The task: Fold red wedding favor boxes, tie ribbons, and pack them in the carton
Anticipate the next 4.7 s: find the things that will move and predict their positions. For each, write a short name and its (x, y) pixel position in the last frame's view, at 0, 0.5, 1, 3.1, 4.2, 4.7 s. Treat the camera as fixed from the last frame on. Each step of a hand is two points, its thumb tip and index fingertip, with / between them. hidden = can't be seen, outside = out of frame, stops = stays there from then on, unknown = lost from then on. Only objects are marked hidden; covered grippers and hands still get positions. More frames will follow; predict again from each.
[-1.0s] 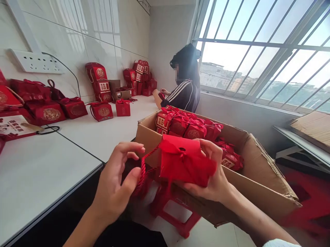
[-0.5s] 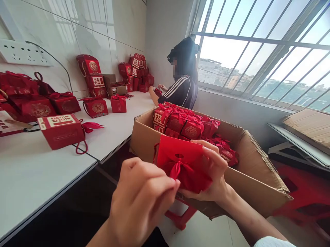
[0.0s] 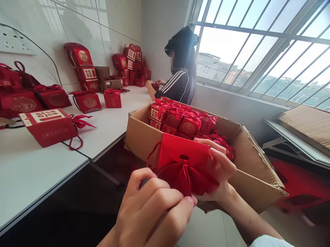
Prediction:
plain red favor box with bow and cord: (185, 165) (215, 134) (235, 130) hidden hidden hidden
red double-happiness box with ribbon bow: (50, 127) (50, 127) (50, 127) (50, 127) (50, 127) outside
left hand: (184, 202)/(192, 205) (170, 132)/(171, 127) (172, 139)/(171, 136) (32, 164)/(39, 145) outside outside
right hand: (178, 189)/(210, 150) (233, 125)/(211, 131) (265, 120)/(237, 122) unknown

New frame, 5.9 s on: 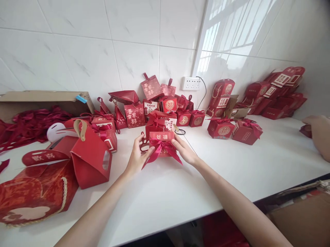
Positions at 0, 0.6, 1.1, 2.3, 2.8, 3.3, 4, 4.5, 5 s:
left hand: (154, 146)/(146, 134) (136, 140)/(132, 136) (154, 143)/(148, 154) (151, 147)/(148, 152) (152, 147)/(147, 152) (152, 147)/(148, 151) (150, 146)/(145, 152) (150, 145)/(146, 153) (153, 147)/(148, 155)
right hand: (171, 138)/(169, 127) (168, 140)/(168, 126) (164, 148)/(165, 131) (169, 142)/(173, 143) (173, 138)/(176, 143) unknown

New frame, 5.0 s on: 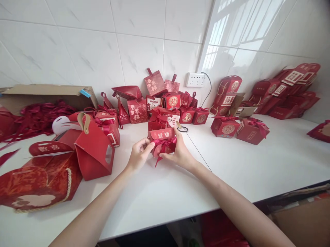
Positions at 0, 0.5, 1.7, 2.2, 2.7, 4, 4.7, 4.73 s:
left hand: (155, 143)/(150, 151) (150, 142)/(145, 149) (152, 142)/(145, 146) (152, 142)/(145, 145) (152, 142)/(145, 148) (160, 164)/(160, 167) stops
right hand: (159, 154)/(174, 125) (165, 158)/(171, 124) (172, 137)/(175, 144) (171, 141)/(171, 131) (166, 156)/(172, 124) (165, 163)/(178, 128) stops

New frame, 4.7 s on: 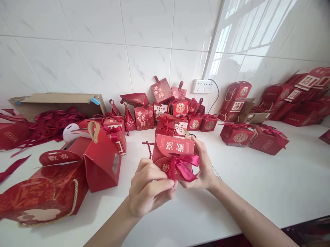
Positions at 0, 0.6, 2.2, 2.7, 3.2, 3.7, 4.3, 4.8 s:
red double-happiness box with ribbon bow: (173, 157) (188, 156) hidden hidden hidden hidden hidden hidden
red window box with gold loop handle: (102, 163) (102, 163) (102, 163) (102, 163) (102, 163) (153, 143) (163, 158) (165, 167)
left hand: (174, 179)/(172, 183) (157, 151)/(155, 147) unknown
right hand: (177, 175)/(193, 136) (201, 145)/(188, 154) unknown

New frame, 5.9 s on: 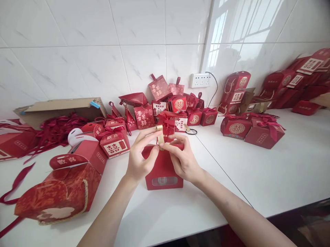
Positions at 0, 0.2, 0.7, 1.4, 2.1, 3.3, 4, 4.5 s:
left hand: (157, 143)/(164, 132) (157, 145)/(164, 131) (157, 147)/(165, 131) (160, 145)/(163, 131) (162, 147)/(156, 132) (163, 147)/(156, 141) stops
right hand: (173, 150)/(159, 145) (173, 150)/(160, 145) (173, 150)/(164, 149) (170, 146)/(167, 148) (171, 148)/(167, 148) (170, 146)/(169, 151) stops

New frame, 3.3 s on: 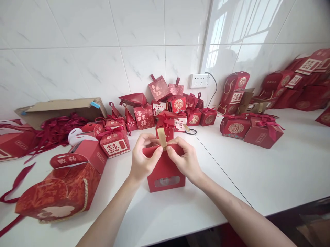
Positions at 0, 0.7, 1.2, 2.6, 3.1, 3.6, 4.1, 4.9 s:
red window box with gold loop handle: (166, 169) (166, 170) (166, 170) (168, 146) (189, 154) (238, 203) hidden hidden
left hand: (162, 147)/(156, 140) (162, 147)/(156, 141) (162, 147)/(156, 141) (154, 140)/(151, 136) (179, 174)/(175, 147) unknown
right hand: (169, 146)/(168, 150) (171, 145)/(169, 151) (171, 144)/(168, 150) (180, 138)/(177, 136) (209, 130)/(201, 133) (278, 172)/(264, 183) unknown

